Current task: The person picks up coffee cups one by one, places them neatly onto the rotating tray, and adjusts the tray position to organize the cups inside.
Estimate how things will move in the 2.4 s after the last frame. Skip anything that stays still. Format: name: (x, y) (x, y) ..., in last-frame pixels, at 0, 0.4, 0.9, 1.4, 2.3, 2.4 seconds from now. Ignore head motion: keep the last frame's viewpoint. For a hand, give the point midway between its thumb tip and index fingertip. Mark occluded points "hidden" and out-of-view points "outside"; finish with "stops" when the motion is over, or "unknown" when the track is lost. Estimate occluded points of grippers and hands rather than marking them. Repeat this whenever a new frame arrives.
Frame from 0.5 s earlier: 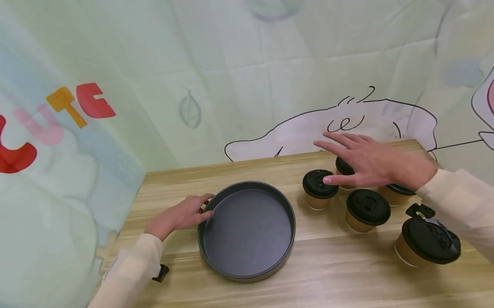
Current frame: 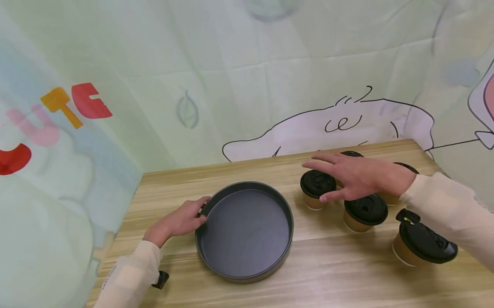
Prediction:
brown paper coffee cup with black lid: (316, 189) (316, 189) (315, 190) (315, 191) (278, 188) (273, 191)
right hand: (301, 181) (298, 191) (298, 192) (297, 194) (262, 193) (257, 196)

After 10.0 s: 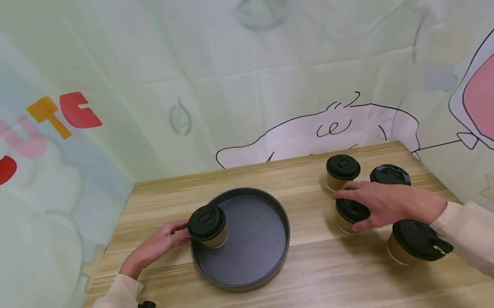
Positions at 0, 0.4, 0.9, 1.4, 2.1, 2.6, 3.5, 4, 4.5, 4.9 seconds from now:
brown paper coffee cup with black lid: (352, 212) (342, 206) (329, 202) (314, 199) (289, 207) (273, 215) (245, 237) (232, 248) (225, 260) (218, 266)
right hand: (330, 211) (321, 207) (309, 205) (295, 202) (270, 210) (256, 220) (228, 247) (218, 259) (212, 272) (208, 278)

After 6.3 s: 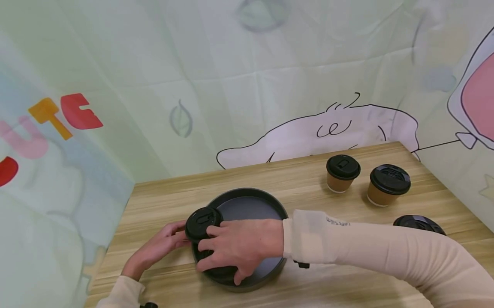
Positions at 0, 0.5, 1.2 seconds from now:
left hand: (190, 223) (190, 223) (190, 235)
right hand: (210, 275) (212, 263) (244, 221)

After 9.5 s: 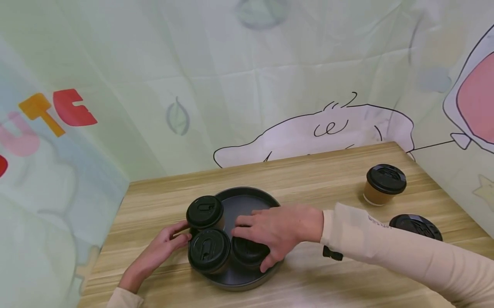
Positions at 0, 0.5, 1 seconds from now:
right hand: (236, 249) (235, 247) (243, 216)

